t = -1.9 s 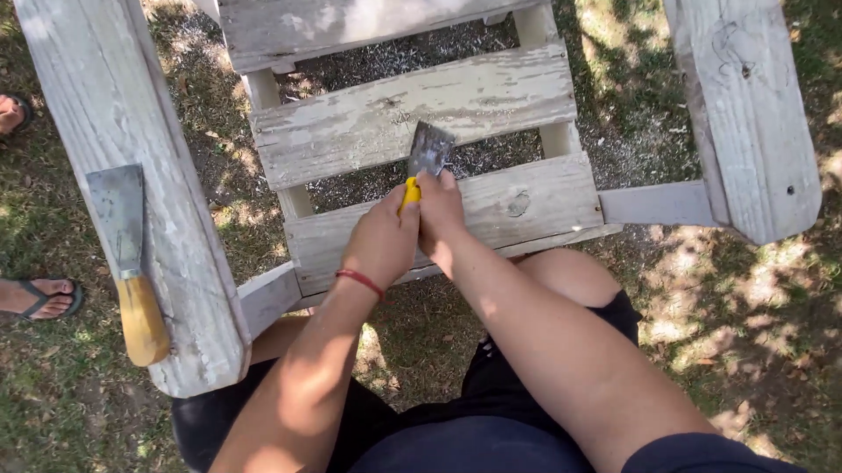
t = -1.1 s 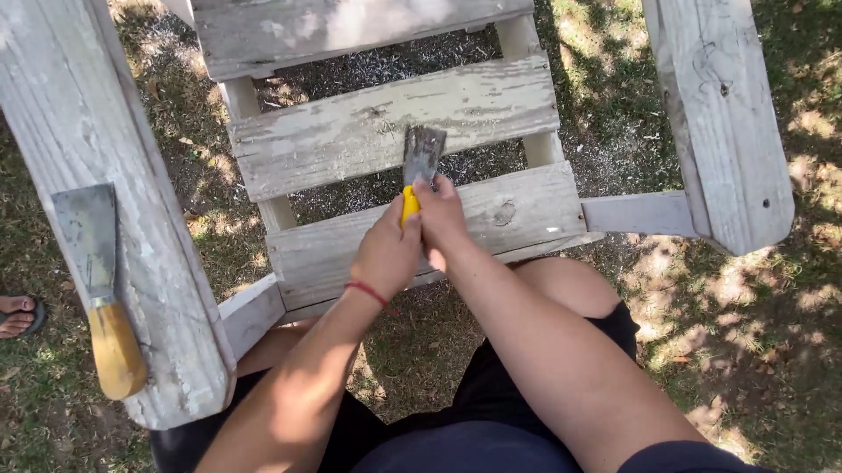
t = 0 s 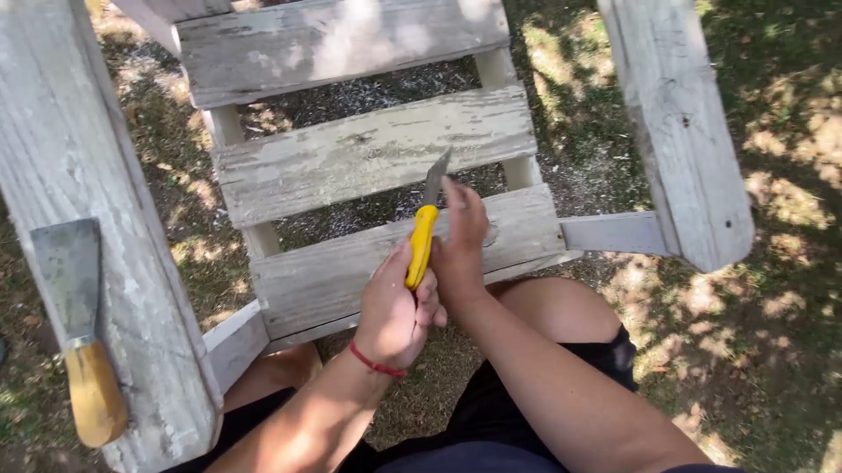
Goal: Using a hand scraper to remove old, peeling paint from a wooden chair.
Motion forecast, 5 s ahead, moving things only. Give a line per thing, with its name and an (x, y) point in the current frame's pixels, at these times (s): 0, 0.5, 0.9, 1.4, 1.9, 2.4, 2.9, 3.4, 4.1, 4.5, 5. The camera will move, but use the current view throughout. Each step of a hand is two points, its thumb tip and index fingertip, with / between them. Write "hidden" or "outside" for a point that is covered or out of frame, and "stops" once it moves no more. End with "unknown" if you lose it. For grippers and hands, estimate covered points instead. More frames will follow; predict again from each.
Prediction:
yellow-handled paint scraper: (428, 213) (571, 167) (618, 156) (608, 157) (622, 163) (603, 154) (583, 150) (565, 145) (534, 148) (513, 152) (522, 153)
left hand: (409, 246)/(427, 233) (487, 366)/(487, 314) (455, 356)/(451, 306) (455, 299)/(445, 261) (447, 289)/(443, 247) stops
right hand: (435, 235)/(446, 183) (552, 160)/(552, 161) (605, 150)/(609, 152) (579, 147)/(605, 150) (607, 154)/(610, 161) (589, 149)/(598, 151) (559, 143)/(574, 145) (543, 143)/(559, 141) (508, 150)/(522, 147) (498, 153)/(507, 155) (498, 157)/(513, 152)

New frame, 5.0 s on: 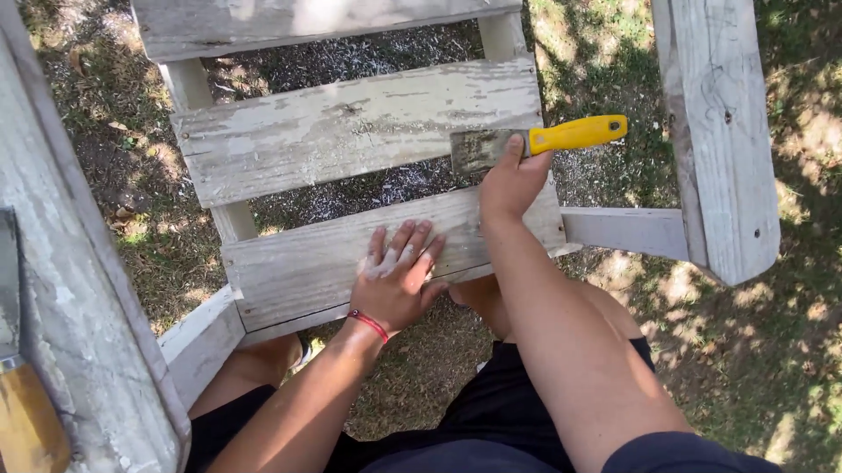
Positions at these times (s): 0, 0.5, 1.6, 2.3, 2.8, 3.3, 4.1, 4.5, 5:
yellow-handled paint scraper: (535, 141) (540, 153) (528, 158) (420, 392) (415, 462) (387, 451) outside outside outside
left hand: (450, 288)/(441, 236) (453, 286)/(442, 238) (441, 279)/(435, 264) (448, 391)/(441, 374) (434, 467)/(430, 469) (408, 455)/(402, 450) outside outside outside
right hand: (508, 143)/(525, 139) (518, 152)/(531, 154) (512, 156)/(523, 156) (436, 437)/(426, 396) outside unknown

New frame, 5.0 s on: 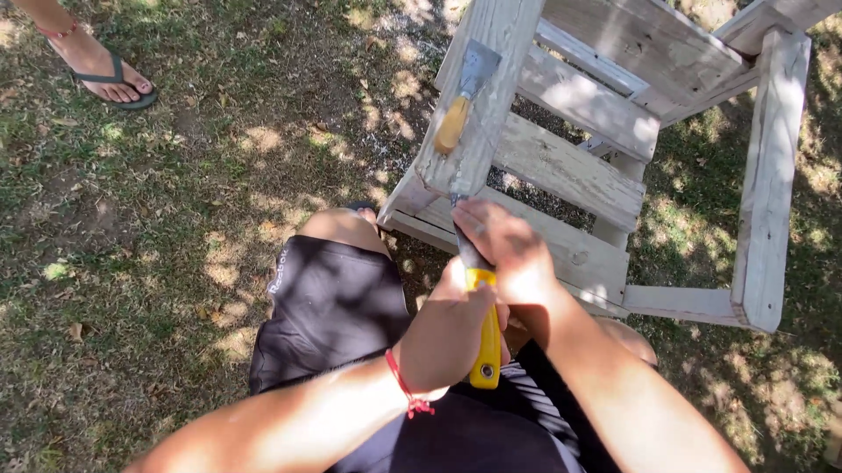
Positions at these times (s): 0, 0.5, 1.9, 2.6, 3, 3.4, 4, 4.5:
yellow-handled paint scraper: (480, 282) (485, 278) (448, 242) (492, 313) (517, 308) (496, 210) (492, 184) (506, 150)
left hand: (488, 287)/(482, 280) (491, 287)/(487, 261) (461, 270)/(463, 258) (498, 328)/(514, 327) (532, 336)/(526, 305) (519, 223)/(513, 222) (511, 190)/(503, 186) (526, 164)/(521, 165)
right hand: (469, 240)/(455, 211) (476, 234)/(467, 211) (432, 227)/(421, 187) (489, 288)/(487, 256) (517, 256)/(505, 232) (485, 203)/(477, 155) (497, 165)/(484, 130) (512, 134)/(496, 102)

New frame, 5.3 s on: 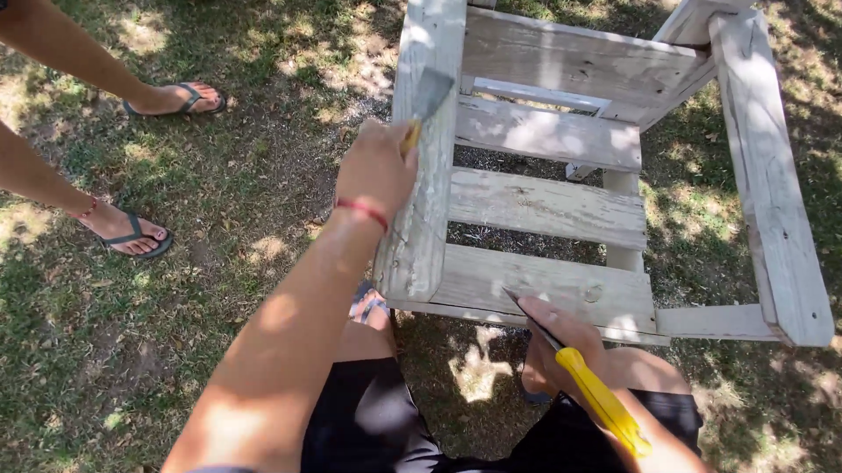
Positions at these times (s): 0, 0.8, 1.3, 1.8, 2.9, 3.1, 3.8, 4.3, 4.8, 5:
yellow-handled paint scraper: (572, 363) (475, 87) (459, 120) (455, 138) (452, 160) (445, 161) (450, 169) (456, 183) (635, 258) (667, 320)
wooden-handled paint scraper: (416, 124) (436, 76) stops
left hand: (417, 143)/(411, 144) (453, 105)/(441, 117) (441, 120)/(434, 129) unknown
right hand: (527, 341)/(521, 305) (443, 125)/(457, 130) (452, 118)/(465, 126) (447, 137)/(461, 147) (439, 180)/(456, 191) (439, 157)/(452, 174) (437, 188)/(455, 203) (439, 209)/(448, 218) (595, 271)/(593, 273) (634, 329)/(626, 349)

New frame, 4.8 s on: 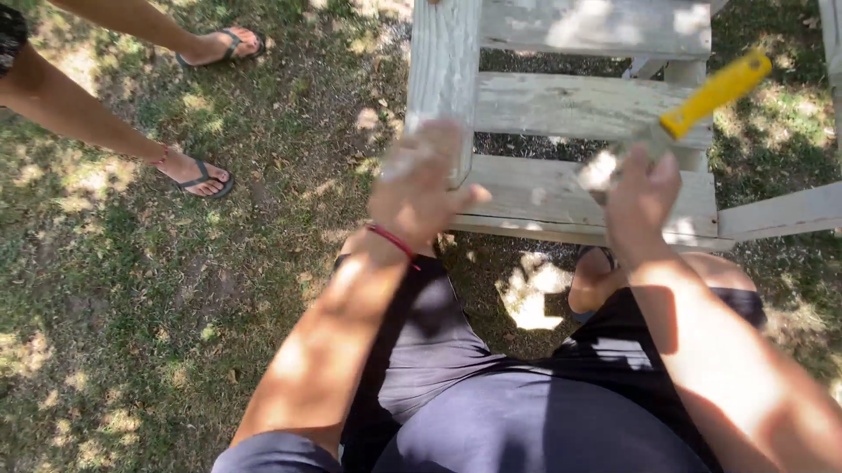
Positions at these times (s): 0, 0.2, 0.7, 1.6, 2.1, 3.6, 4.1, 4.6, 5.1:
yellow-handled paint scraper: (675, 124) (716, 198) (668, 184) (561, 268) (543, 311) (690, 131) (647, 139) (610, 80) (632, 98)
left hand: (473, 191)/(448, 136) (409, 124)/(353, 103) (363, 126)/(344, 149) (531, 293)/(531, 270) (546, 346)/(534, 320) (706, 135)/(679, 147) (679, 135)/(652, 151) (626, 83)/(587, 84) (650, 101)/(611, 97)
right hand: (627, 142)/(628, 150) (676, 211)/(667, 236) (650, 205)/(648, 218) (581, 256)/(572, 252) (585, 328)/(586, 294) (689, 118)/(675, 135) (649, 130)/(639, 147) (571, 170)/(564, 182) (560, 155)/(549, 163)

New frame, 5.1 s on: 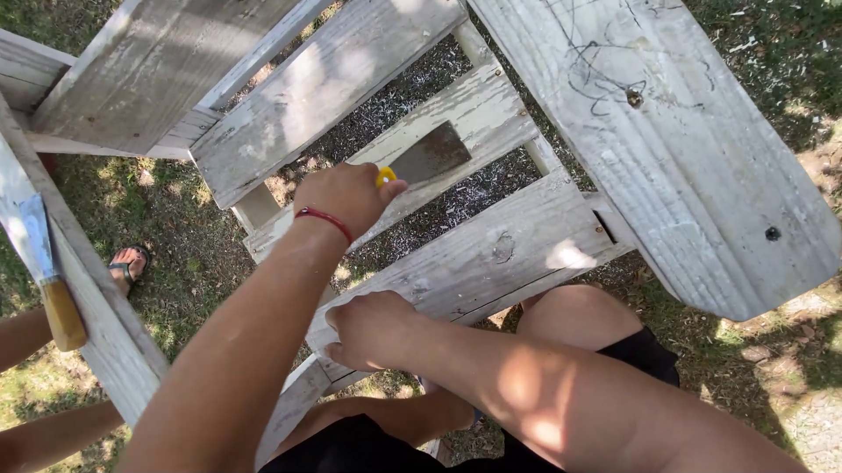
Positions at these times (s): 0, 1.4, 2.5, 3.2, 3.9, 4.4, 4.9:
yellow-handled paint scraper: (385, 179) hidden (287, 277) (307, 277) (314, 278) (326, 270) (344, 259)
left hand: (399, 180)/(370, 185) (397, 179)/(392, 192) (296, 279)/(276, 286) (313, 280)/(296, 288) (322, 279)/(305, 289) (328, 274)/(315, 283) (346, 266)/(332, 275)
right hand: (335, 345)/(348, 328) (340, 359)/(350, 346) (357, 303)/(345, 248) (349, 278)/(323, 242) (354, 271)/(328, 245) (358, 263)/(336, 237) (363, 258)/(349, 226)

